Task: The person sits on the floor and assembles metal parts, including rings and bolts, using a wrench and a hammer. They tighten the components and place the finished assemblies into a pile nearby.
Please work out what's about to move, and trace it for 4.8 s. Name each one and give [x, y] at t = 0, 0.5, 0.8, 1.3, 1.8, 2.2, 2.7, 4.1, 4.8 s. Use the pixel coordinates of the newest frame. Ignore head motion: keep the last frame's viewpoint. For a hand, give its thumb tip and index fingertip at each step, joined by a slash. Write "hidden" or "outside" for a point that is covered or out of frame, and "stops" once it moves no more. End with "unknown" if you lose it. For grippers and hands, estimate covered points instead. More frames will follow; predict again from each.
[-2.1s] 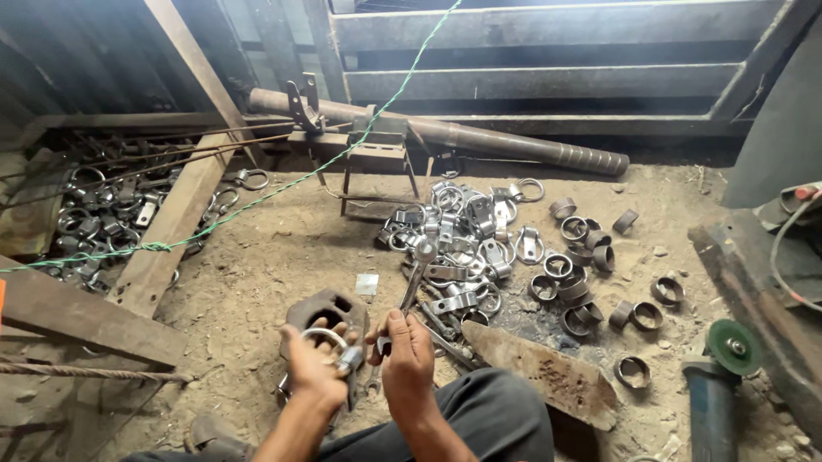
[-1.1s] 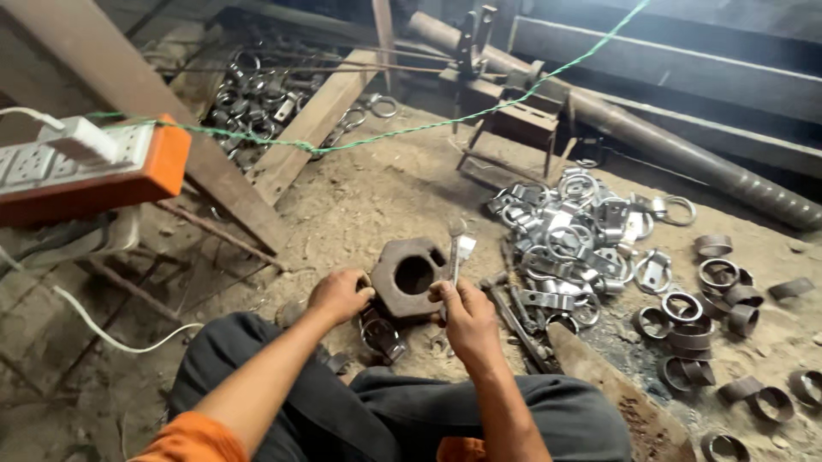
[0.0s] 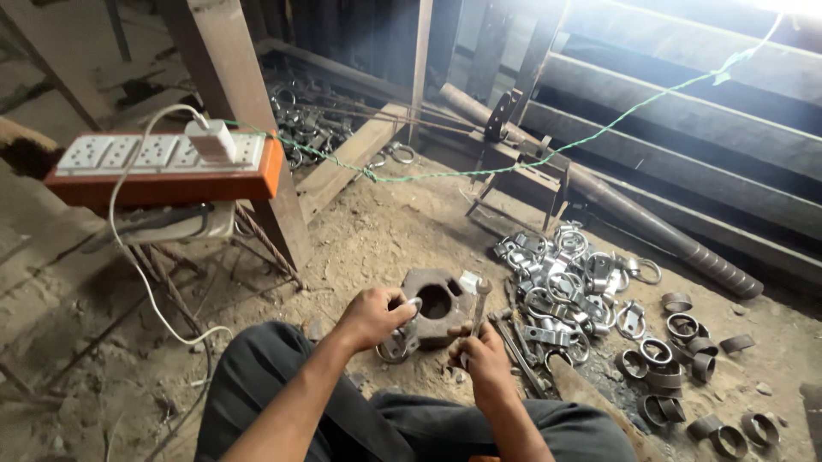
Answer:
steel open-end wrench: [478, 316] [462, 320] [469, 320] [458, 315] [446, 323] [441, 327] [432, 335] [439, 334] [440, 339]
shiny ring and bracket assembly: [406, 308] [407, 306] [419, 299] [423, 309] [413, 327] [401, 321] [396, 326] [391, 334] [396, 342]
left hand: [412, 310]/[404, 314] [388, 285]/[403, 291] [388, 286]/[410, 298] [419, 307]/[431, 311] [398, 294]/[425, 310] [392, 292]/[405, 308] [394, 294]/[400, 313] [407, 295]/[414, 329] [408, 304]/[417, 338]
right hand: [462, 339]/[459, 328] [435, 339]/[443, 325] [439, 338]/[449, 336] [442, 337]/[444, 338] [429, 343]/[424, 328] [442, 337]/[429, 339] [437, 343]/[428, 329] [434, 341]/[433, 326] [435, 342]/[437, 335]

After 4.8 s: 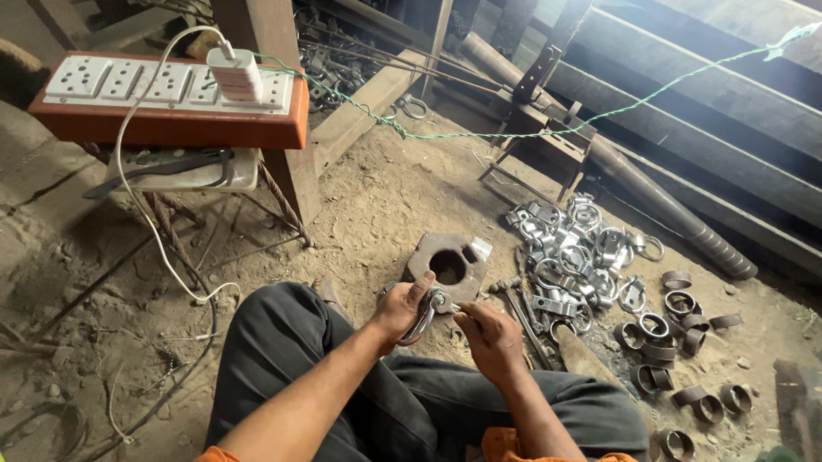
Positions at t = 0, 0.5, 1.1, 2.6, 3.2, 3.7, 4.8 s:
steel open-end wrench: [461, 312] [460, 317] [469, 315] [482, 327] [483, 316] [491, 308] [496, 306]
shiny ring and bracket assembly: [421, 316] [421, 319] [421, 318] [440, 322] [442, 307] [447, 307] [455, 308]
left hand: [429, 274]/[434, 309] [424, 276]/[428, 307] [436, 279]/[432, 317] [455, 293]/[439, 307] [450, 293]/[438, 290] [451, 302]/[435, 287] [461, 297]/[466, 280]
right hand: [456, 315]/[457, 308] [452, 320]/[457, 313] [465, 322]/[465, 309] [471, 330]/[477, 320] [456, 315]/[452, 322] [467, 316]/[456, 316] [476, 315]/[464, 319]

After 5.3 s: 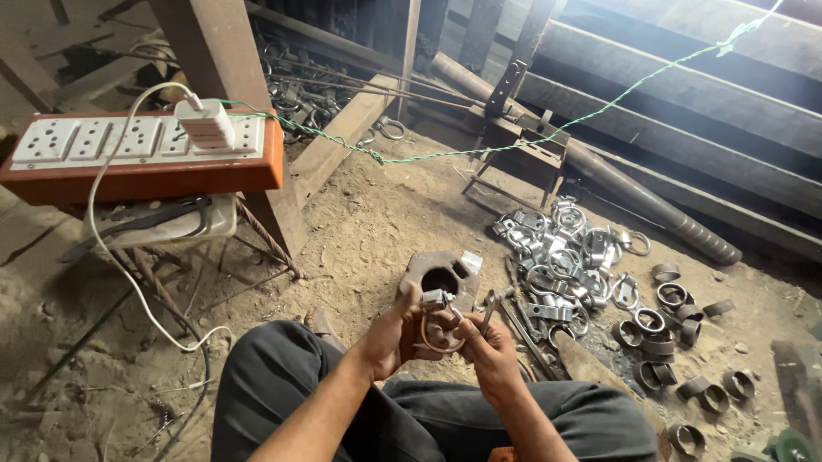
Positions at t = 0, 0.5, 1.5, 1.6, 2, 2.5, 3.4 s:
steel open-end wrench: [487, 317] [495, 318] [489, 323] [523, 325] [495, 316] [580, 311] [456, 314]
shiny ring and bracket assembly: [439, 321] [446, 327] [426, 299] stops
left hand: [407, 285]/[446, 314] [436, 316]/[445, 322] [431, 306]/[421, 301] [431, 306]/[420, 302] [428, 313]/[416, 313] [427, 312]/[416, 312] [435, 315]/[423, 312]
right hand: [465, 324]/[452, 321] [468, 320]/[458, 321] [491, 321]/[476, 309] [538, 328]/[520, 306] [487, 330]/[474, 338] [517, 331]/[504, 330] [464, 338]/[458, 348]

